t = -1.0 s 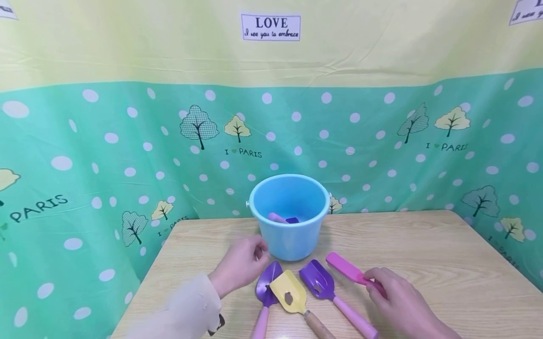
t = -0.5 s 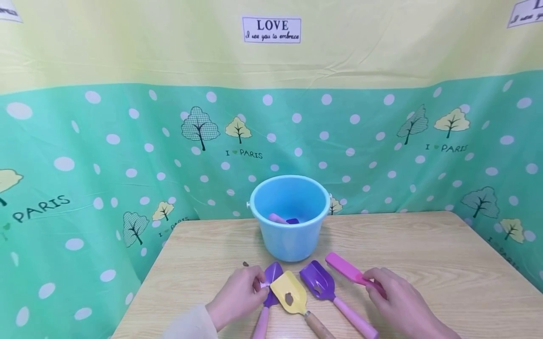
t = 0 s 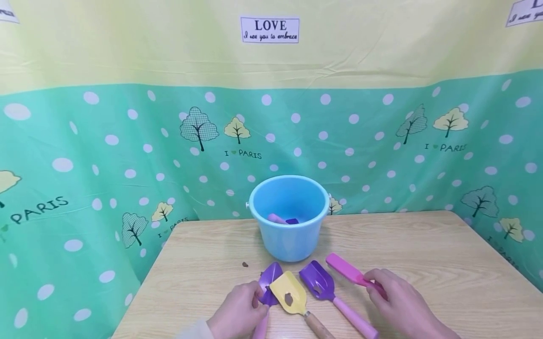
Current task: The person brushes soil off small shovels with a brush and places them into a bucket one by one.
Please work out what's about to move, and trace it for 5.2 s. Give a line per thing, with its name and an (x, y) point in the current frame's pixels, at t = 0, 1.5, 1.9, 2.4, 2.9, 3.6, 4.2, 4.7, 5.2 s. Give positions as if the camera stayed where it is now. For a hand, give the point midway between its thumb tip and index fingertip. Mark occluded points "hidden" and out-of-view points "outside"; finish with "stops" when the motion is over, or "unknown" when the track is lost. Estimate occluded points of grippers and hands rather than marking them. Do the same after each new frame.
pink scrubbing brush: (355, 275) (353, 277) (352, 277) (346, 274) (330, 270) (288, 274) (268, 287) (260, 299) (269, 290)
pointed purple trowel with pink handle: (268, 299) (265, 302) (262, 305) (256, 308) (248, 308) (241, 303) (241, 305) stops
left hand: (263, 309) (259, 325) (255, 326) (248, 326) (238, 325) (231, 319) stops
right hand: (366, 289) (364, 291) (363, 291) (357, 288) (338, 282) (296, 287) (273, 299) (265, 311) (272, 303)

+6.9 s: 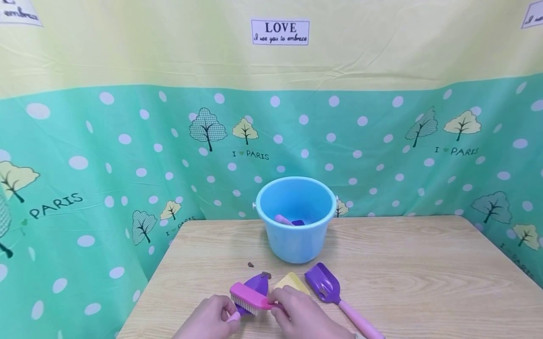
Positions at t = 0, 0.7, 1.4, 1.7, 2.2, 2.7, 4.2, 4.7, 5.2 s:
pink scrubbing brush: (260, 300) (272, 287) (279, 274) (265, 286) (261, 300) (271, 289) (288, 271) stops
right hand: (266, 311) (272, 305) (279, 288) (268, 300) (263, 315) (271, 306) (290, 281) stops

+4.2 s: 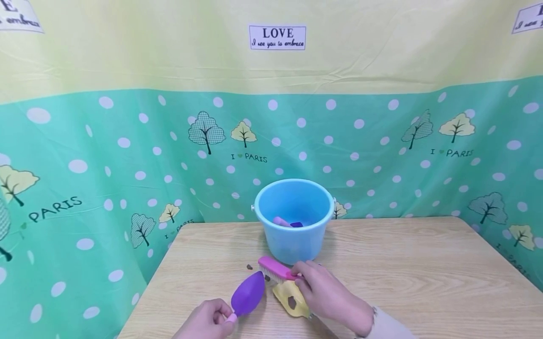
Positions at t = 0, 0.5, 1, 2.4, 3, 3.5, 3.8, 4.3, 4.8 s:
pink scrubbing brush: (286, 272) (285, 270) (285, 270) (276, 276) (261, 287) (267, 288) (270, 286) (277, 283) (284, 273)
right hand: (289, 282) (290, 281) (289, 281) (281, 288) (267, 302) (269, 307) (273, 305) (280, 299) (284, 285)

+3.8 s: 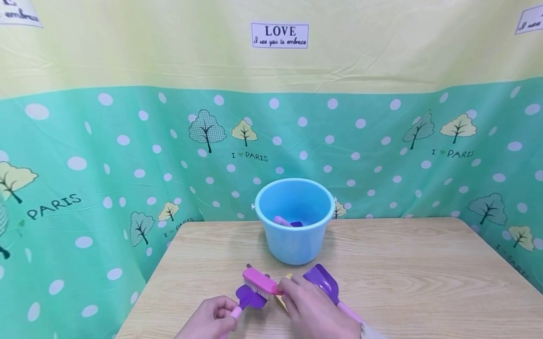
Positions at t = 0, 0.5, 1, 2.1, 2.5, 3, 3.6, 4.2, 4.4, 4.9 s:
pink scrubbing brush: (271, 285) (277, 282) (285, 273) (275, 281) (283, 279) (275, 273) (267, 285) (280, 276) (284, 275) (291, 271)
right hand: (274, 304) (280, 299) (285, 284) (279, 297) (284, 291) (279, 287) (272, 300) (285, 288) (288, 286) (294, 282)

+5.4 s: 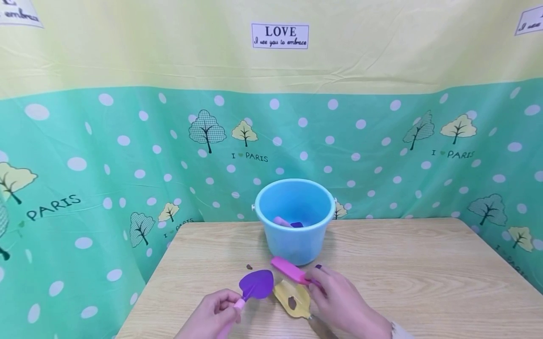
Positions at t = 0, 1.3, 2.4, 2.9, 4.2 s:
pink scrubbing brush: (299, 275) (328, 278) (338, 281) (339, 280) (345, 279)
pointed purple trowel with pink handle: (247, 296) (237, 265) (250, 226) (270, 212) (307, 220)
left hand: (238, 313) (227, 279) (242, 239) (264, 219) (297, 219)
right hand: (303, 287) (334, 291) (342, 293) (345, 292) (352, 291)

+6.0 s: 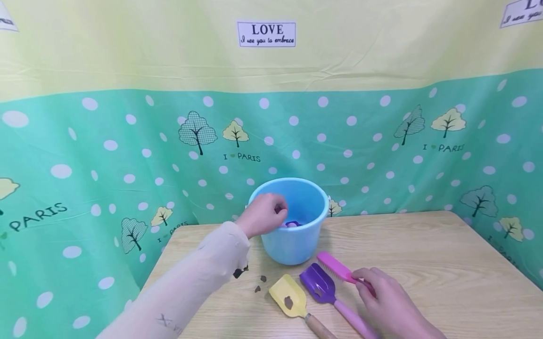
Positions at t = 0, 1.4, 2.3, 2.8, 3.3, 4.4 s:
left hand: (282, 215) (296, 296) (322, 329) (321, 331) (317, 334) (297, 338)

